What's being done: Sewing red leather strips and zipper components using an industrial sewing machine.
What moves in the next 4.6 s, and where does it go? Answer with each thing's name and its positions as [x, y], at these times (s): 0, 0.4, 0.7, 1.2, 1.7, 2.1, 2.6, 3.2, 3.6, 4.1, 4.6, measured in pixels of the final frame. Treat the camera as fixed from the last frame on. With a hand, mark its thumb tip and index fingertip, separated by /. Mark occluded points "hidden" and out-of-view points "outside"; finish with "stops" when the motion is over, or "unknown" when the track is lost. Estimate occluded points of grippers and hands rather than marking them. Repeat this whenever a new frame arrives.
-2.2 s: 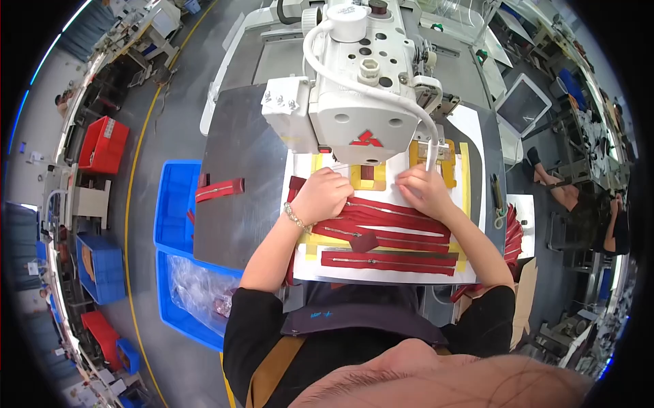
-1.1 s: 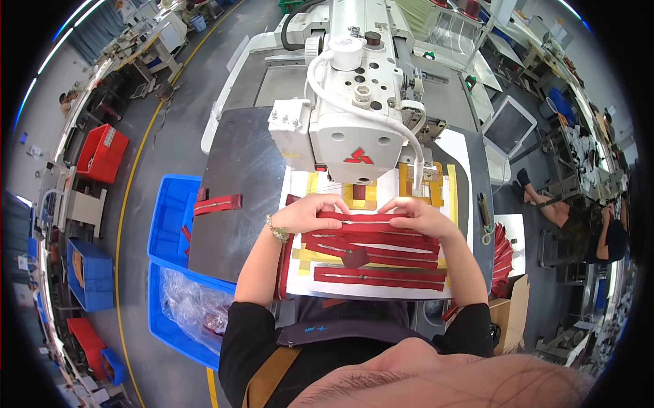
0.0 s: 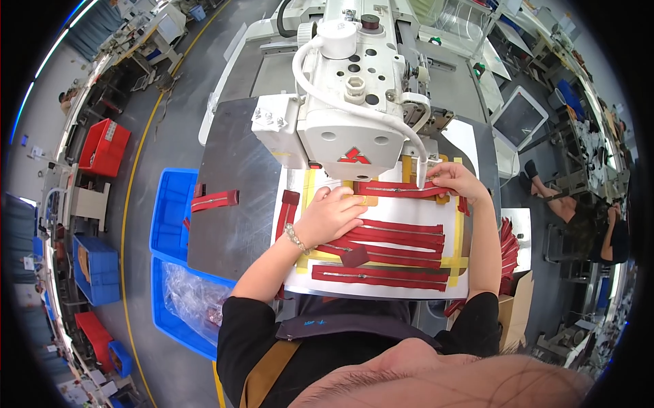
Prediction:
red zipper: [408, 190] [407, 191] [406, 191] [407, 192] [404, 190] [404, 190] [410, 189] [422, 196] [453, 194] [442, 190] [458, 194]
small yellow template piece: hidden hidden hidden hidden hidden hidden [372, 192] [375, 205] hidden hidden hidden
left hand: [358, 222]/[363, 211] [366, 233]/[373, 204] [367, 233]/[373, 202] [369, 235]/[374, 201] [364, 228]/[371, 209] [362, 224]/[368, 215] [367, 233]/[372, 217] [367, 239]/[371, 221] [365, 244]/[369, 225] [362, 241]/[369, 223] [360, 245]/[368, 229]
right hand: [433, 182]/[427, 178] [433, 187]/[428, 184] [433, 187]/[428, 184] [430, 188]/[424, 181] [399, 176]/[393, 166] [391, 167]/[385, 161] [405, 201]/[394, 189] [409, 207]/[398, 197] [408, 211]/[397, 198] [402, 214]/[393, 196] [403, 215]/[394, 200]

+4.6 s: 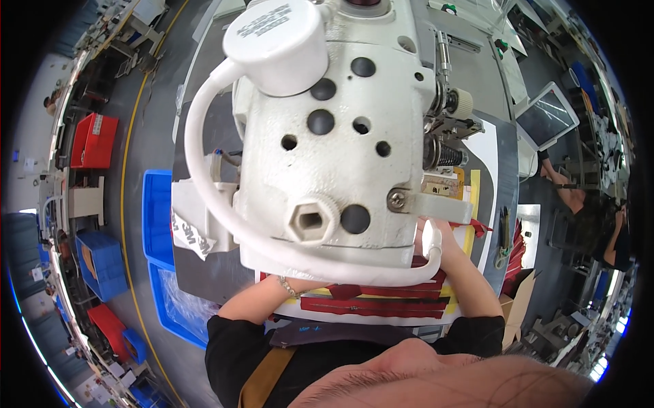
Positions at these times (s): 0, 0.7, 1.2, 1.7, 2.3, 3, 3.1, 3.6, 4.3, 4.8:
red zipper: [472, 225] [457, 221] [463, 228] [456, 223] [451, 222] [418, 233] stops
left hand: [354, 266]/[364, 246] [349, 248]/[365, 236] [356, 269]/[355, 256] [359, 269]/[364, 251] [356, 268]/[364, 247] [344, 233]/[346, 219] [343, 233]/[345, 219] [341, 230]/[350, 215] [346, 229]/[355, 215] [338, 229]/[339, 207]
right hand: [405, 235]/[396, 218] [410, 228]/[396, 216] [413, 232]/[398, 221] [405, 233]/[398, 218] [402, 236]/[391, 217] [383, 233]/[374, 223] [382, 233]/[373, 222] [383, 229]/[375, 219] [369, 234]/[365, 213] [366, 226]/[364, 210]

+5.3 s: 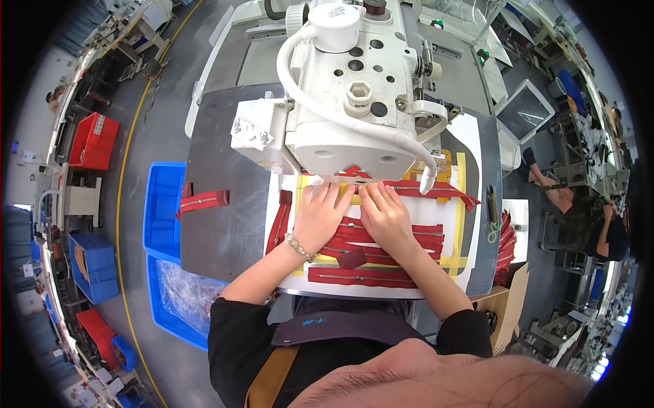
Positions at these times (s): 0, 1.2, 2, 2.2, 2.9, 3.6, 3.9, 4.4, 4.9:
red zipper with leather end tab: [276, 232] [276, 232] [276, 232] [270, 246] [235, 220] [233, 227] stops
left hand: [341, 206]/[350, 185] [339, 201]/[351, 183] [335, 199]/[338, 180] [329, 191]/[320, 179] [341, 190]/[338, 157] [343, 203]/[333, 167] [343, 203]/[333, 170] [344, 205]/[336, 177] [344, 204]/[338, 178]
right hand: [367, 204]/[364, 188] [368, 205]/[363, 187] [363, 204]/[365, 193] [363, 198]/[366, 186] [367, 191]/[370, 177] [367, 208]/[372, 197] [372, 193]/[378, 175] [383, 173]/[390, 161] [374, 183]/[383, 185]

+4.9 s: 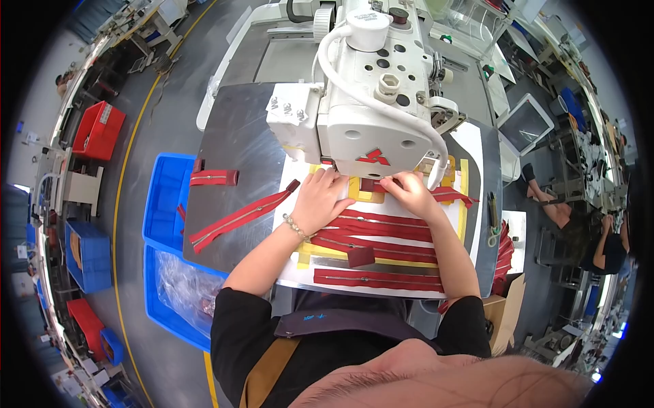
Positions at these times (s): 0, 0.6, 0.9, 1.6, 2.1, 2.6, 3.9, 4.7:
red zipper: [423, 191] [422, 191] [434, 204] [410, 233] [344, 217] [290, 249] [283, 229] [283, 229]
dark red leather patch: [367, 185] [364, 185] [378, 193] [361, 217] [317, 174] [299, 184] [290, 190] [290, 190]
dark red leather patch: [361, 256] [361, 256] [361, 256] [361, 256] [361, 256] [361, 256] [378, 243] [372, 214]
left hand: [352, 202]/[348, 177] [352, 203]/[352, 179] [354, 201]/[352, 181] [351, 202]/[364, 182] [312, 171]/[310, 179] [297, 174]/[295, 179] [363, 259]/[370, 243] [369, 223]/[365, 222]
right hand: [382, 183]/[390, 186] [375, 181]/[380, 187] [381, 196]/[383, 200] [373, 229]/[378, 226] [358, 237]/[348, 210] [300, 297]/[277, 274] [390, 242]/[391, 239] [376, 219]/[376, 218]

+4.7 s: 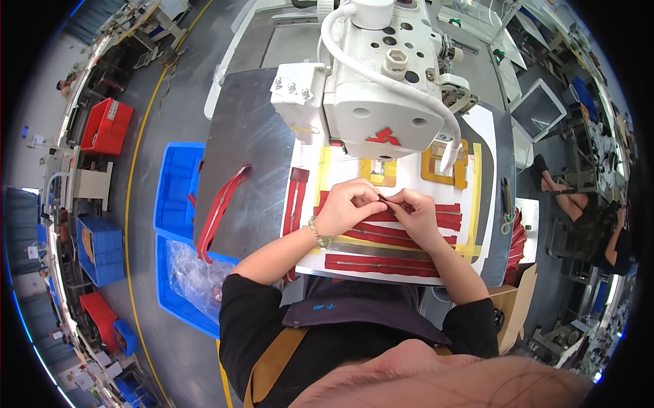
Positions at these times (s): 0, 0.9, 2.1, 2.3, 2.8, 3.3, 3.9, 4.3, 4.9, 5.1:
dark red leather patch: [383, 199] [379, 193] [378, 194] [378, 194] [379, 194] [378, 196] [379, 203] [378, 168] stops
left hand: [381, 208]/[376, 207] [376, 198]/[365, 199] [376, 197]/[363, 201] [375, 198]/[365, 200] [374, 197]/[363, 200] [374, 200]/[359, 203] [375, 214]/[362, 209] [365, 188]/[369, 171] stops
right hand: [388, 204]/[388, 203] [381, 203]/[383, 199] [382, 202]/[383, 202] [381, 203]/[384, 204] [382, 203]/[386, 203] [381, 204]/[382, 204] [382, 210]/[386, 209] [381, 165]/[385, 175] [378, 165]/[386, 175] [381, 170]/[389, 176]

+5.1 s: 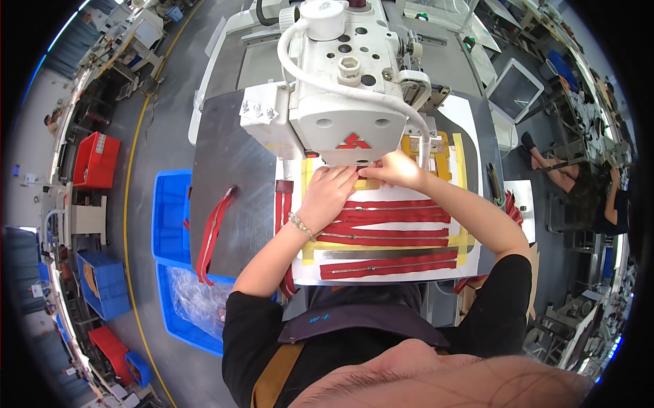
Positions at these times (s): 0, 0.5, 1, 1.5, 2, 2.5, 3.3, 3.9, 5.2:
red zipper: [383, 205] [383, 205] [383, 205] [383, 205] [379, 208] [375, 206] [391, 181] [404, 170] [415, 170]
left hand: [352, 191]/[357, 174] [348, 191]/[354, 176] [338, 190]/[353, 176] [341, 197]/[340, 192] [345, 219]/[342, 207] [352, 205]/[350, 202] [348, 191]/[356, 183] [369, 219]/[378, 193] [371, 224]/[375, 198]
right hand: [365, 174]/[374, 179] [389, 184]/[372, 177] [386, 185]/[368, 180] [384, 189]/[369, 179] [394, 194]/[385, 184] [385, 208]/[389, 201] [414, 172]/[418, 178] [426, 159]/[430, 165] [399, 182]/[390, 175]

